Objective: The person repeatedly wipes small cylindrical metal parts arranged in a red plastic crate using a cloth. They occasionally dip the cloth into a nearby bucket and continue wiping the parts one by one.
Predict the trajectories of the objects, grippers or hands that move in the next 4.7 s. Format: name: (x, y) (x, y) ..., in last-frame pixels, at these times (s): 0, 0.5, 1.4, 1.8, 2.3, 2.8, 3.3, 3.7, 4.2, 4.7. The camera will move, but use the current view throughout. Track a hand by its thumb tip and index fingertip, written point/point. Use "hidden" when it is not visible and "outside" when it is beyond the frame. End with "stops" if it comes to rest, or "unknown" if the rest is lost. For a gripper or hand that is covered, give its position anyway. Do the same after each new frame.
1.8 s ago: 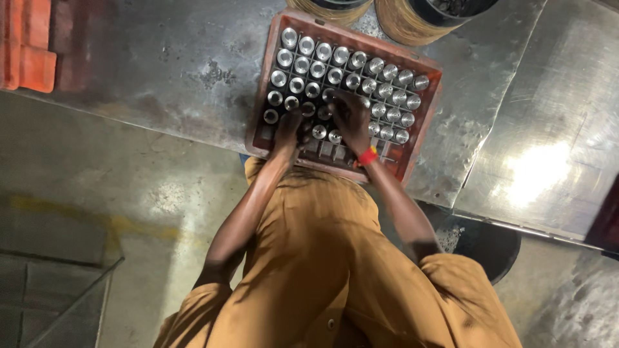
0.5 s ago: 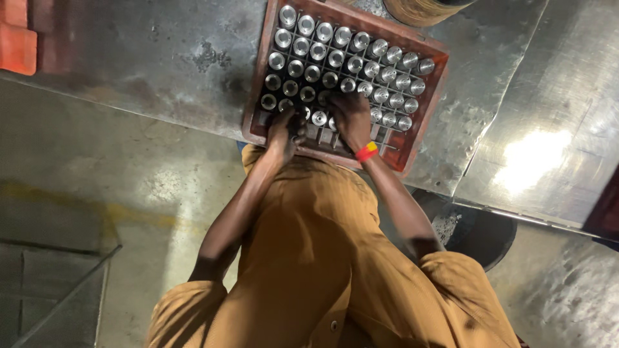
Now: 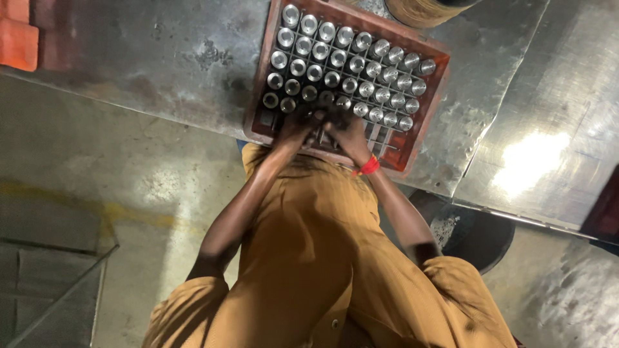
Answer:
left hand: (316, 117)/(320, 112) (302, 108)/(307, 114) (281, 99)/(291, 106) (306, 115)/(308, 116) (288, 103)/(294, 111) (316, 111)/(320, 103) (301, 108)/(309, 115) (316, 114)/(321, 113) (299, 105)/(303, 113) (305, 104)/(306, 111)
right hand: (322, 126)/(326, 106) (345, 110)/(341, 98) (317, 123)/(313, 113) (316, 124)/(319, 114) (325, 125)/(323, 114) (315, 133)/(317, 122) (347, 117)/(343, 104) (336, 118)/(334, 111) (363, 93)/(364, 82) (345, 101)/(352, 81)

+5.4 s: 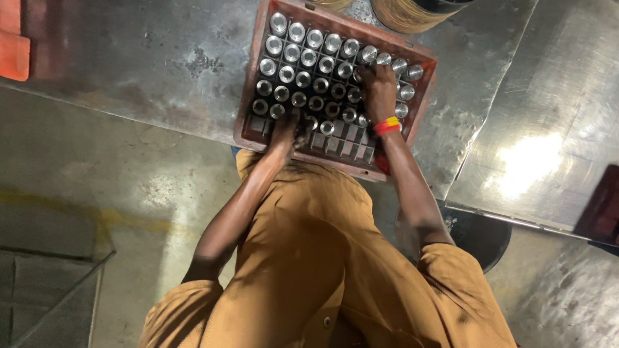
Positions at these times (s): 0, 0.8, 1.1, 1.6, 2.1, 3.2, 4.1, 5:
left hand: (298, 110)/(304, 116) (300, 110)/(306, 109) (303, 112)/(306, 109) (308, 107)/(311, 112) (295, 113)/(299, 111) (284, 116)/(289, 120) (284, 108)/(290, 111) outside
right hand: (362, 79)/(359, 71) (372, 63)/(378, 52) (373, 52)/(369, 44) (330, 113)/(332, 103) (391, 66)/(385, 50) (363, 89)/(354, 87) (364, 79)/(366, 72) (402, 70)/(407, 57)

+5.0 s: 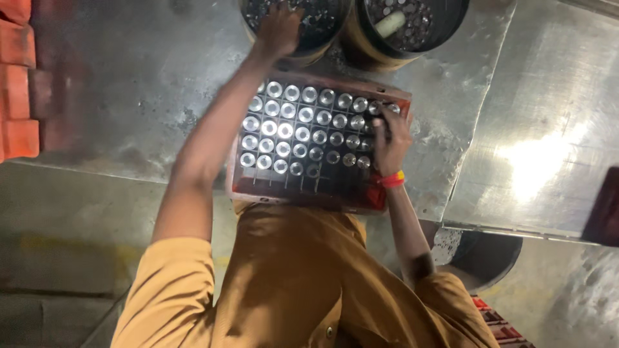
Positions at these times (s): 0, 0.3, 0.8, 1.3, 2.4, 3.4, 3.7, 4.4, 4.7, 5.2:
left hand: (299, 23)/(306, 6) (292, 42)/(297, 14) (298, 53)/(301, 38) (302, 6)/(311, 33) (295, 155)/(300, 155) (315, 156)/(326, 165) (328, 162)/(336, 159) (322, 169)/(327, 157) (342, 173)/(342, 164) (323, 168)/(323, 161)
right hand: (378, 120)/(382, 108) (397, 139)/(400, 131) (397, 137)/(403, 128) (398, 140)/(404, 131) (360, 132)/(358, 121) (362, 156)/(363, 146) (344, 175)/(345, 167) (355, 171)/(360, 163) (359, 175)/(360, 170) (374, 178)/(369, 163)

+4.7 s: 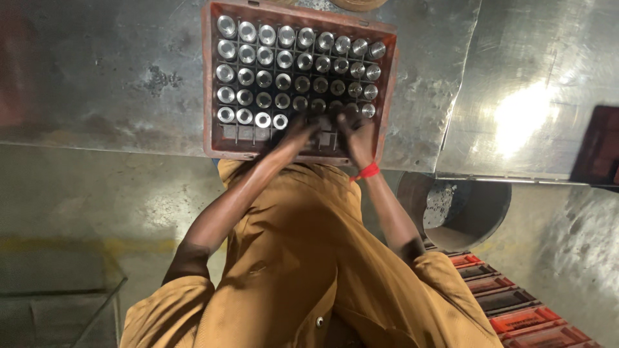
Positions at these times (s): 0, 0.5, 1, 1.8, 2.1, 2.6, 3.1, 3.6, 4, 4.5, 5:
left hand: (320, 118)/(320, 109) (301, 115)/(300, 108) (329, 133)/(323, 113) (284, 74)/(281, 59) outside outside outside (308, 108)/(313, 107) (280, 97)/(287, 106) (309, 108)/(313, 107) (293, 104)/(298, 105)
right hand: (339, 119)/(340, 114) (354, 120)/(348, 104) (329, 128)/(325, 123) (384, 107)/(392, 96) (386, 87)/(399, 76) (385, 88)/(398, 74) (388, 87)/(402, 77) (334, 115)/(335, 105) (359, 96)/(356, 86) (333, 115)/(336, 103) (377, 96)/(377, 88)

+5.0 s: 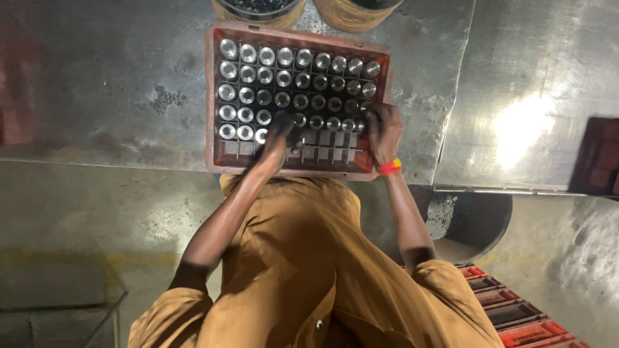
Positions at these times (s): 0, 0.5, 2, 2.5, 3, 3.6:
left hand: (291, 121)/(296, 121) (299, 122)/(305, 124) (294, 115)/(300, 118) (312, 116)/(313, 99) (297, 114)/(300, 120) (305, 119)/(307, 127)
right hand: (370, 113)/(371, 105) (365, 115)/(367, 100) (357, 68)/(356, 60) (319, 115)/(318, 108) (373, 73)/(370, 59) (338, 119)/(338, 119)

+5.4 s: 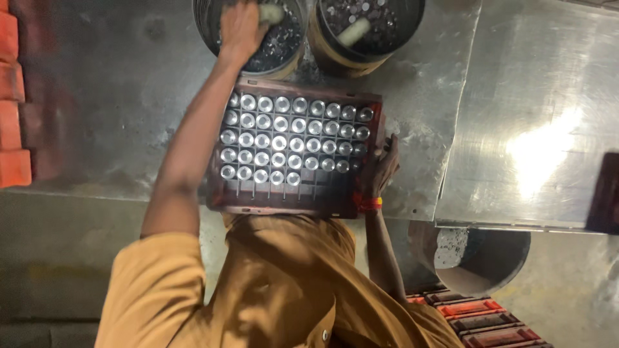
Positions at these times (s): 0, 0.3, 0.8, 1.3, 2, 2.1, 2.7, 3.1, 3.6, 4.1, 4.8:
pale cream cylindrical tool: (263, 14) (308, 133) (323, 177) (321, 179) (340, 190) (348, 189) (392, 178) (391, 169) (393, 147) (393, 125) (359, 117)
left hand: (269, 29)/(260, 9) (295, 144)/(284, 126) (301, 197)/(297, 174) (309, 198)/(305, 179) (325, 210)/(328, 189) (330, 211)/(335, 191) (224, 143)/(200, 134) (225, 134)/(218, 136) stops
right hand: (378, 148)/(396, 136) (341, 164)/(361, 139) (323, 183)/(348, 156) (312, 193)/(328, 167) (351, 192)/(372, 167) (359, 189)/(375, 167) (384, 182)/(417, 170) (376, 175)/(387, 164) (379, 152)/(395, 139) (382, 129)/(405, 115) (354, 114)/(365, 101)

